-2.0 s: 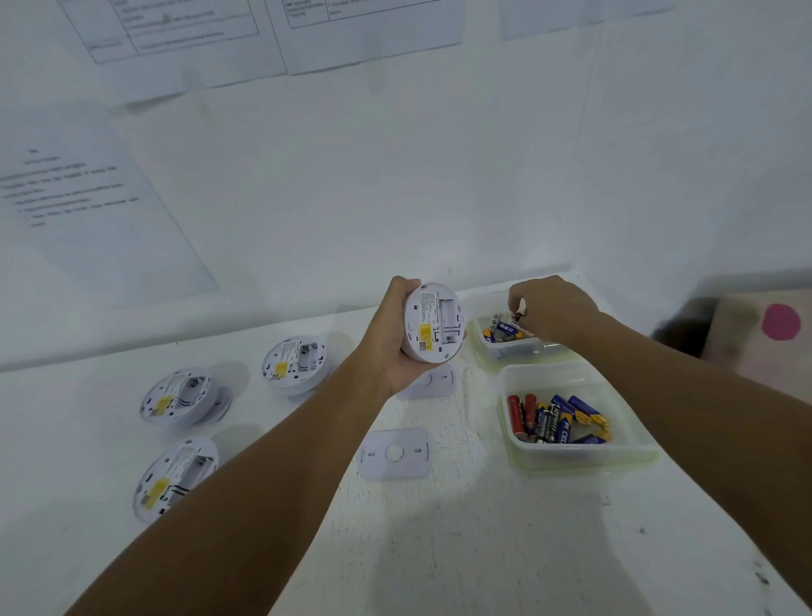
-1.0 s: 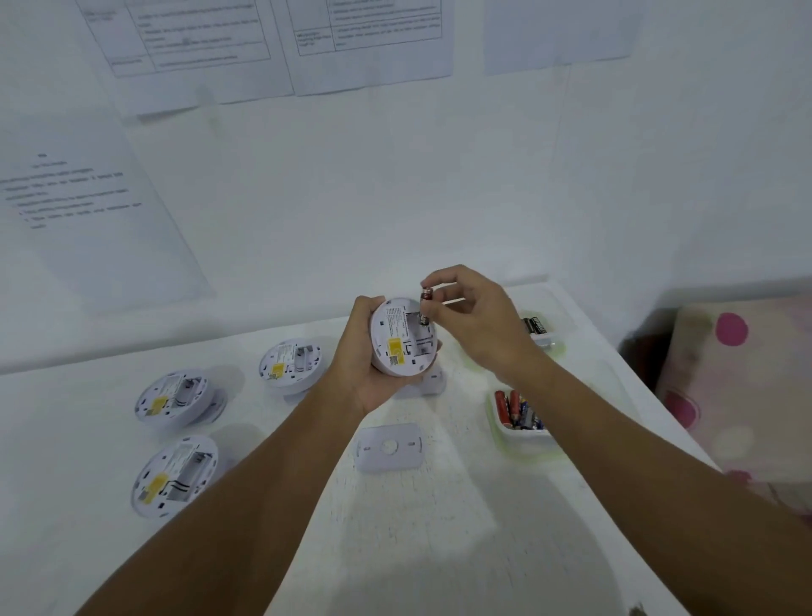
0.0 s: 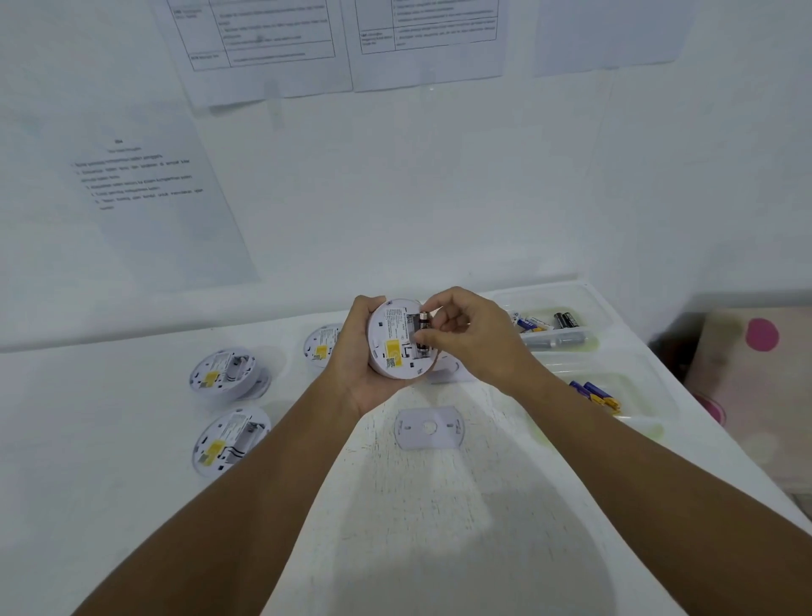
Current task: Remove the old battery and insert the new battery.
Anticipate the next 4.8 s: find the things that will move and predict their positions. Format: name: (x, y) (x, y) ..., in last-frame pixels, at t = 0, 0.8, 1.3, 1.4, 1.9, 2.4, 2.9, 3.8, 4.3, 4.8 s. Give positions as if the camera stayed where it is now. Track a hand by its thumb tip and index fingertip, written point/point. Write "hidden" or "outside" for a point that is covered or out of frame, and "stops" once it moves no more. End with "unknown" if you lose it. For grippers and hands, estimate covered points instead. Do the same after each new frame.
round white smoke alarm: (402, 339) (398, 337) (392, 330) (393, 331) (409, 319) (451, 309) (454, 313) (430, 318) (385, 327) (371, 330)
black battery: (424, 325) (417, 324) (411, 326) (412, 327) (424, 317) (464, 309) (468, 313) (446, 314) (402, 315) (390, 318)
black battery: hidden hidden hidden hidden hidden hidden hidden (467, 306) (406, 336) (390, 342)
left hand: (395, 303)/(420, 311) (393, 302)/(415, 311) (384, 295)/(407, 303) (385, 295)/(406, 303) (401, 285)/(416, 298) (446, 275)/(456, 290) (451, 279)/(459, 293) (420, 285)/(437, 293) (373, 293)/(399, 302) (359, 296)/(388, 304)
right hand: (415, 337)/(423, 313) (411, 333)/(416, 311) (419, 330)/(412, 303) (422, 329)/(411, 302) (452, 304)/(443, 281) (552, 309)/(543, 302) (563, 321)/(556, 318) (465, 314)/(469, 307) (401, 351)/(401, 327) (395, 365)/(389, 333)

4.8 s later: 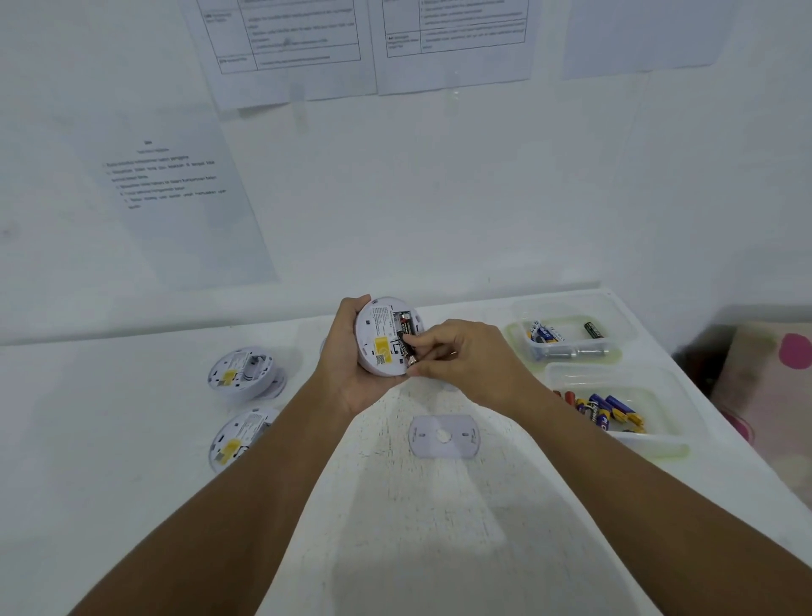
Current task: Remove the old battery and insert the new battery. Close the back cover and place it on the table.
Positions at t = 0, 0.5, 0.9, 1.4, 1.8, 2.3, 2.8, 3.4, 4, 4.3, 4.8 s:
round white smoke alarm: (388, 335) (383, 341) (375, 345) (364, 355) (361, 354) (372, 360) (360, 353) (368, 376) (363, 390) (368, 396) (361, 395)
black battery: (409, 324) (401, 324) (394, 325) (386, 335) (385, 347) (397, 353) (379, 349) (390, 367) hidden hidden hidden
black battery: (407, 348) (399, 348) (393, 350) (385, 365) (376, 351) (387, 355) (372, 350) (383, 368) hidden hidden hidden
white back cover plate: (444, 437) (444, 437) (444, 437) (444, 437) (444, 437) (444, 437) (444, 437) (438, 435) (398, 387) (377, 392) (367, 390)
left hand: (377, 301)/(407, 310) (371, 304)/(404, 313) (365, 306)/(396, 313) (352, 316)/(388, 324) (354, 315)/(384, 324) (367, 321)/(399, 331) (353, 317)/(380, 325) (365, 334)/(389, 341) (360, 348)/(385, 350) (365, 351)/(394, 358) (361, 349)/(384, 355)
right hand: (412, 372)/(407, 339) (405, 370)/(397, 332) (396, 369)/(384, 328) (382, 377)/(366, 347) (379, 382)/(385, 312) (388, 396)/(405, 319) (385, 393)/(405, 354) (438, 456)/(428, 411) (395, 421)/(386, 363) (374, 421)/(361, 364) (361, 416)/(350, 359)

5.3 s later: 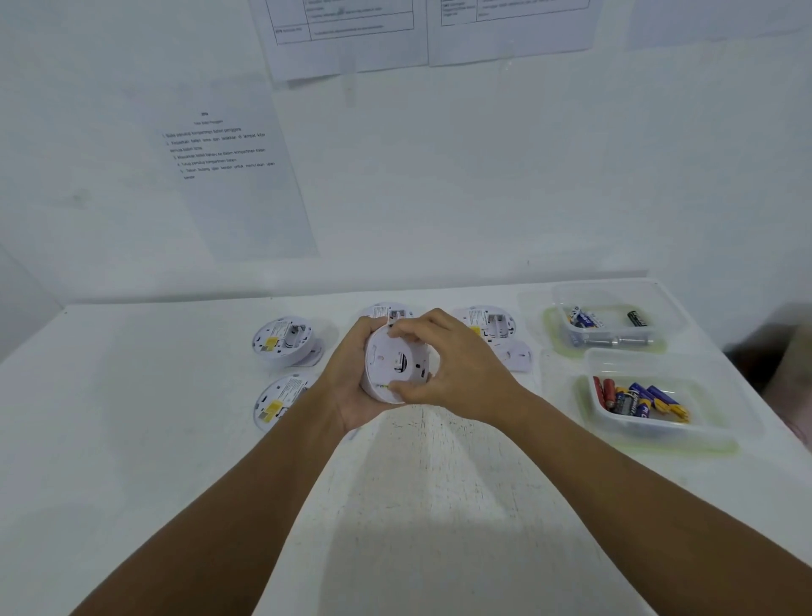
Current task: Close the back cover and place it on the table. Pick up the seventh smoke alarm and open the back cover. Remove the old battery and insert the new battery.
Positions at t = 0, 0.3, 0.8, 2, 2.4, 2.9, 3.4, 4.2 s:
round white smoke alarm: (397, 363) (394, 369) (417, 392) (438, 401) stops
round white smoke alarm: (284, 401) (284, 401) (284, 401) (269, 410) (250, 405) (235, 391) (332, 345) (547, 297)
left hand: (395, 325)/(417, 332) (385, 328)/(412, 336) (391, 378)/(397, 365) (261, 360)/(263, 374) (233, 354)/(246, 372) (254, 335)/(294, 338) (336, 311)/(362, 314) (525, 268)/(545, 281)
right hand: (391, 387)/(391, 332) (399, 364)/(403, 345) (438, 380)/(433, 369) (281, 429)/(298, 361) (276, 443)/(286, 352) (287, 427)/(261, 338) (388, 323)/(391, 299) (619, 305)/(609, 297)

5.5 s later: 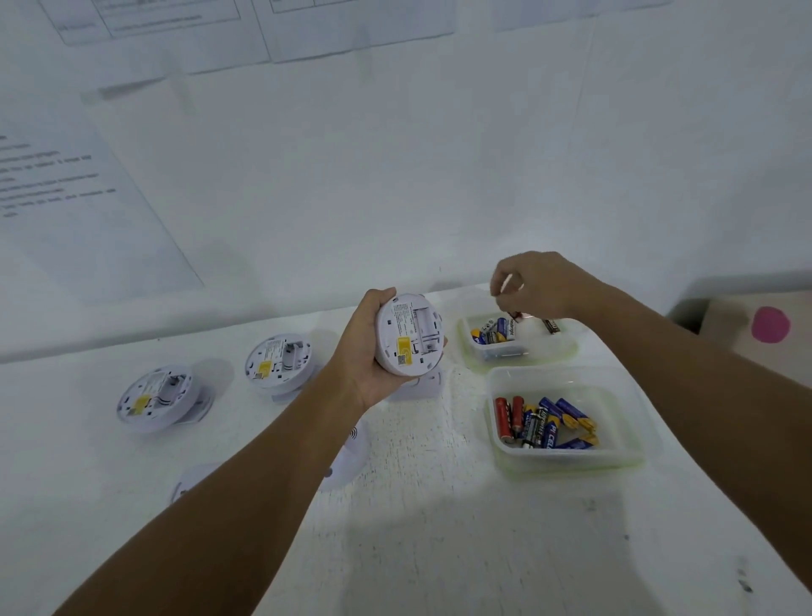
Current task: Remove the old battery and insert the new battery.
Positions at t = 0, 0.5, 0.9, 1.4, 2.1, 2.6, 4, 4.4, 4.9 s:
round white smoke alarm: (410, 335) (376, 350) (345, 369) (324, 377) (319, 383) (310, 383) (392, 329) (410, 326) (405, 330)
black battery: (516, 314) (402, 329) (363, 344) (344, 360) (337, 369) (332, 375) (407, 325) (425, 322) (421, 325)
black battery: (551, 326) (551, 326) (551, 326) (551, 326) (551, 326) (551, 326) hidden hidden (513, 306)
left hand: (395, 294)/(421, 302) (360, 312)/(390, 317) (330, 328)/(361, 335) (312, 335)/(335, 346) (307, 340)/(339, 349) (296, 342)/(326, 347) (382, 287)/(403, 292) (404, 283)/(423, 292) (395, 288)/(418, 293)
right hand: (504, 301)/(497, 298) (399, 327)/(401, 325) (350, 364)/(368, 329) (353, 367)/(336, 338) (328, 381)/(337, 354) (332, 373)/(329, 356) (490, 306)/(490, 300) (547, 316)/(541, 315) (526, 317)/(523, 309)

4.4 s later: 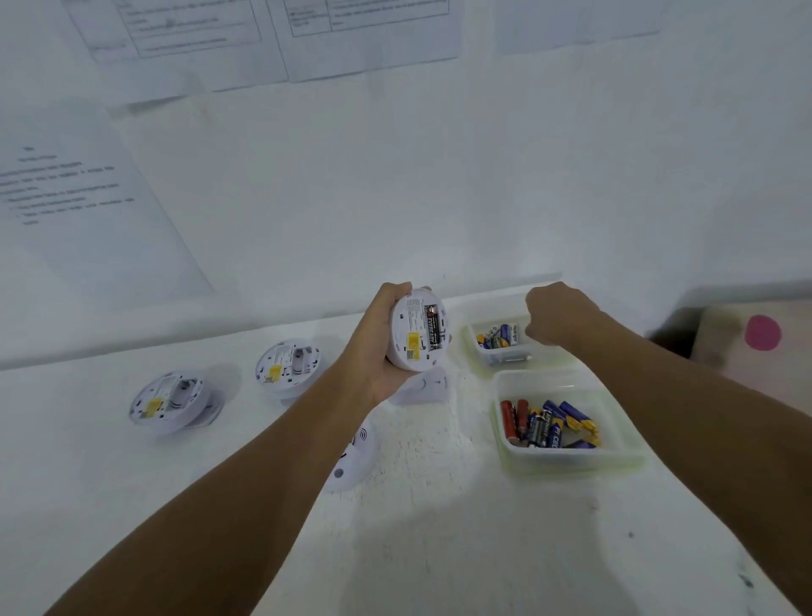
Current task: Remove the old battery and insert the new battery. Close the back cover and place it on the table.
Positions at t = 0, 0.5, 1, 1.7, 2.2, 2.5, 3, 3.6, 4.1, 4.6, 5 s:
round white smoke alarm: (419, 330) (414, 335) (386, 345) (318, 363) (307, 372) (299, 376) (297, 383) (296, 384) (234, 383) (132, 423) (122, 434)
black battery: (434, 326) (429, 330) (402, 339) (335, 348) (327, 352) (318, 353) (322, 373) (319, 372) (256, 372) (156, 409) (146, 421)
black battery: hidden (516, 313) (419, 329) (337, 373) (319, 378) (314, 382) (302, 385) (304, 379) (236, 383) (125, 424) (113, 435)
white back cover plate: (189, 506) (189, 506) (189, 506) (189, 506) (189, 506) (189, 506) (189, 506) (189, 506) (189, 506) (168, 519) (172, 502)
left hand: (414, 289)/(431, 299) (405, 294)/(426, 300) (372, 306)/(397, 310) (301, 325)/(334, 324) (293, 329)/(330, 330) (287, 333)/(325, 333) (282, 341)/(322, 342) (281, 344)/(321, 345) (205, 344)/(239, 333) (105, 387)/(140, 376) (98, 398)/(130, 388)
right hand: (549, 322)/(543, 321) (529, 324)/(526, 316) (424, 330)/(426, 321) (358, 387)/(342, 360) (331, 405)/(319, 354) (321, 403)/(308, 353) (316, 407)/(324, 342) (306, 411)/(339, 338) (269, 412)/(284, 392) (197, 522)/(210, 478) (221, 518)/(212, 456)

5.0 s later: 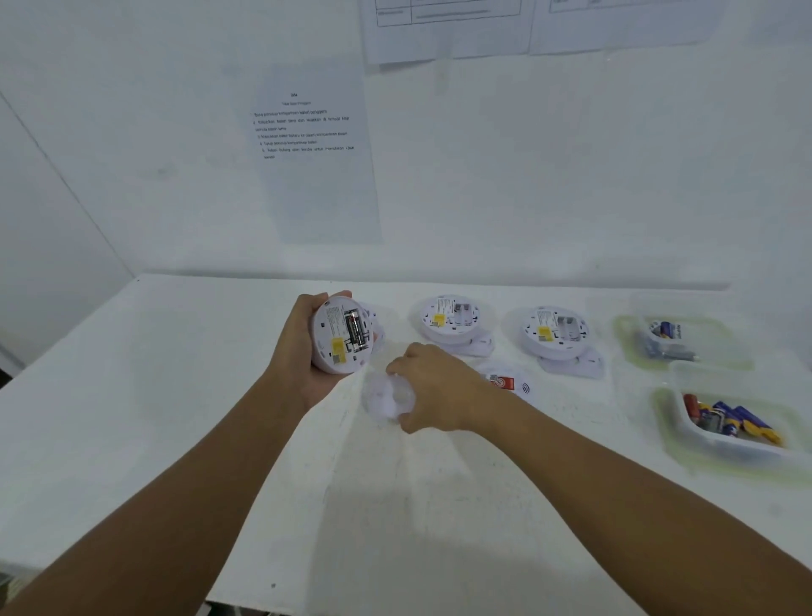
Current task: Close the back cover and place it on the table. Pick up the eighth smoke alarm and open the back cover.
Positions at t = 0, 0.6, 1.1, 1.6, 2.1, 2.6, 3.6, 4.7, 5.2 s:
round white smoke alarm: (343, 334) (377, 354) (380, 355) (377, 353) (370, 355) (371, 359) (381, 388) stops
white back cover plate: (388, 395) (385, 354) (387, 353) (384, 350) (379, 353) hidden hidden hidden hidden
round white smoke alarm: (369, 319) (369, 319) (369, 319) (369, 319) (369, 319) (369, 319) (369, 319) (322, 308) (399, 305)
left hand: (330, 302)/(352, 299) (376, 314)/(389, 317) (382, 312)/(388, 321) (377, 312)/(391, 319) (369, 312)/(382, 315) (344, 354)/(360, 335) (330, 331)/(329, 342) (304, 267)/(344, 284) (390, 273)/(407, 284)
right hand: (400, 424)/(390, 374) (386, 379)/(364, 329) (387, 374)/(367, 332) (380, 374)/(369, 318) (373, 378)/(366, 324) (384, 343)/(384, 335) (371, 329)/(377, 307) (309, 347)/(337, 265) (425, 300)/(448, 261)

